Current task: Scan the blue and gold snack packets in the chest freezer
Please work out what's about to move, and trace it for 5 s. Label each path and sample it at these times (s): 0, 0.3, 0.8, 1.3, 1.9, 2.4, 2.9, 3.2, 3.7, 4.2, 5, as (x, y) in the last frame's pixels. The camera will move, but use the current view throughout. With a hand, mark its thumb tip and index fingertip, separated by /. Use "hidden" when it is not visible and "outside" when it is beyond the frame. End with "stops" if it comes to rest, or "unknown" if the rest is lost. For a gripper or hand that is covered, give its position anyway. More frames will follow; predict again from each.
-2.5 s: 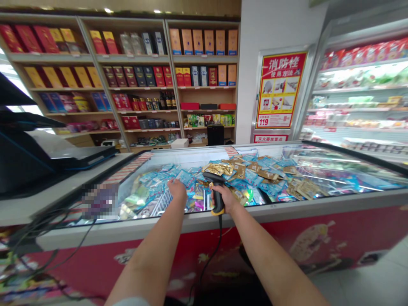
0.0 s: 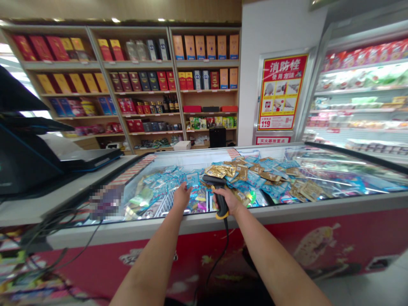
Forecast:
blue snack packet: (193, 180) (187, 179) (169, 181) stops
left hand: (190, 188)/(187, 184) (186, 186)/(182, 183) (177, 186)/(160, 183) (175, 188)/(167, 185) (202, 180)/(201, 187) (197, 184)/(198, 187) (186, 188)/(183, 183) (188, 188)/(184, 182) (189, 188)/(186, 183) stops

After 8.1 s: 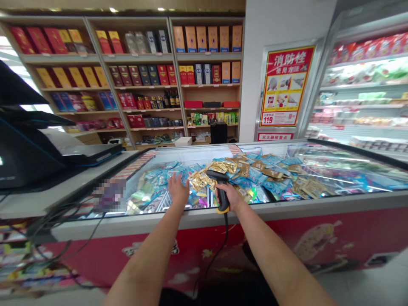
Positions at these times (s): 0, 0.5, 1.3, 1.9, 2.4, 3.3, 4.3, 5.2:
gold snack packet: (198, 179) (196, 179) (190, 176) (194, 174) (195, 175) (188, 177) (173, 181) (169, 191)
left hand: (187, 180)/(180, 174) (199, 183)/(190, 181) (187, 182)/(184, 179) (185, 179)/(185, 178) (187, 180)/(187, 178) (182, 181)/(180, 179) (183, 184)/(168, 179) (194, 180)/(197, 177)

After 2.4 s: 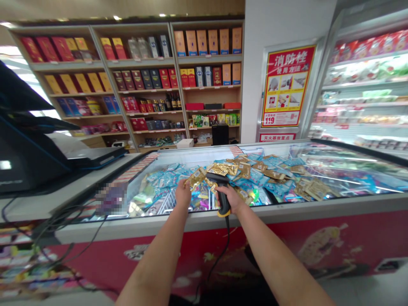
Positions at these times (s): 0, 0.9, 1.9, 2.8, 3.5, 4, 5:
gold snack packet: (196, 178) (188, 179) (175, 183) (169, 192) stops
left hand: (188, 182)/(188, 181) (183, 184)/(181, 181) (184, 186)/(170, 182) (195, 182)/(198, 179) (197, 181)/(195, 177) (198, 181)/(197, 178) (193, 181)/(187, 174)

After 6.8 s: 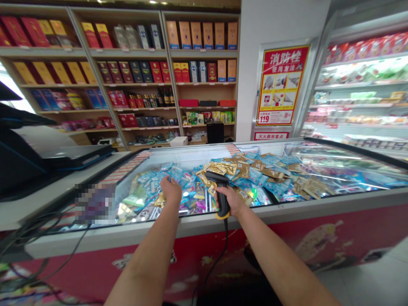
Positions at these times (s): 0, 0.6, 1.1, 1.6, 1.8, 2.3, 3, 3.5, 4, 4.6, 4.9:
black and yellow barcode scanner: (221, 191) (221, 191) (220, 192) (220, 191) (220, 191) (220, 191) (221, 191) (223, 188) (225, 175) (236, 183) (235, 184)
gold snack packet: (205, 178) (205, 178) (205, 178) (205, 178) (205, 177) (202, 177) (195, 174) (205, 174) (208, 165) (209, 170) (210, 175)
left hand: (172, 179)/(170, 175) (173, 180)/(165, 174) (178, 180)/(176, 173) (198, 185)/(203, 177) (198, 186)/(203, 178) (195, 183)/(197, 175) (191, 180)/(187, 173) (203, 181)/(206, 176) (202, 177)/(207, 166) (201, 179)/(198, 169) (204, 186)/(204, 182)
right hand: (215, 188)/(216, 192) (215, 188)/(216, 193) (215, 188)/(216, 193) (216, 188)/(216, 192) (215, 188)/(215, 192) (215, 188)/(216, 194) (215, 188)/(216, 192) (217, 184)/(219, 190) (221, 172)/(222, 175) (231, 180)/(232, 184) (230, 181)/(231, 185)

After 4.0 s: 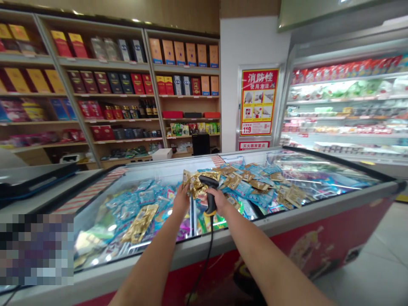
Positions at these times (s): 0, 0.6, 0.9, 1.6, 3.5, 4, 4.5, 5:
black and yellow barcode scanner: (210, 192) (222, 200) (221, 201) (232, 215) (228, 216) stops
gold snack packet: (192, 183) (194, 187) (194, 193) (197, 198) hidden (162, 211) stops
gold snack packet: hidden (210, 211) (210, 211) (210, 211) (210, 211) (210, 211) (207, 206) (196, 204)
left hand: (186, 195)/(191, 182) (186, 197)/(182, 186) (189, 205)/(189, 200) (188, 211)/(191, 207) unknown
right hand: (206, 189)/(207, 192) (216, 197)/(218, 201) (216, 198)/(217, 202) (225, 213)/(226, 216) (221, 217)/(223, 221) (222, 214)/(224, 222) (222, 214)/(224, 220) (222, 218)/(223, 221)

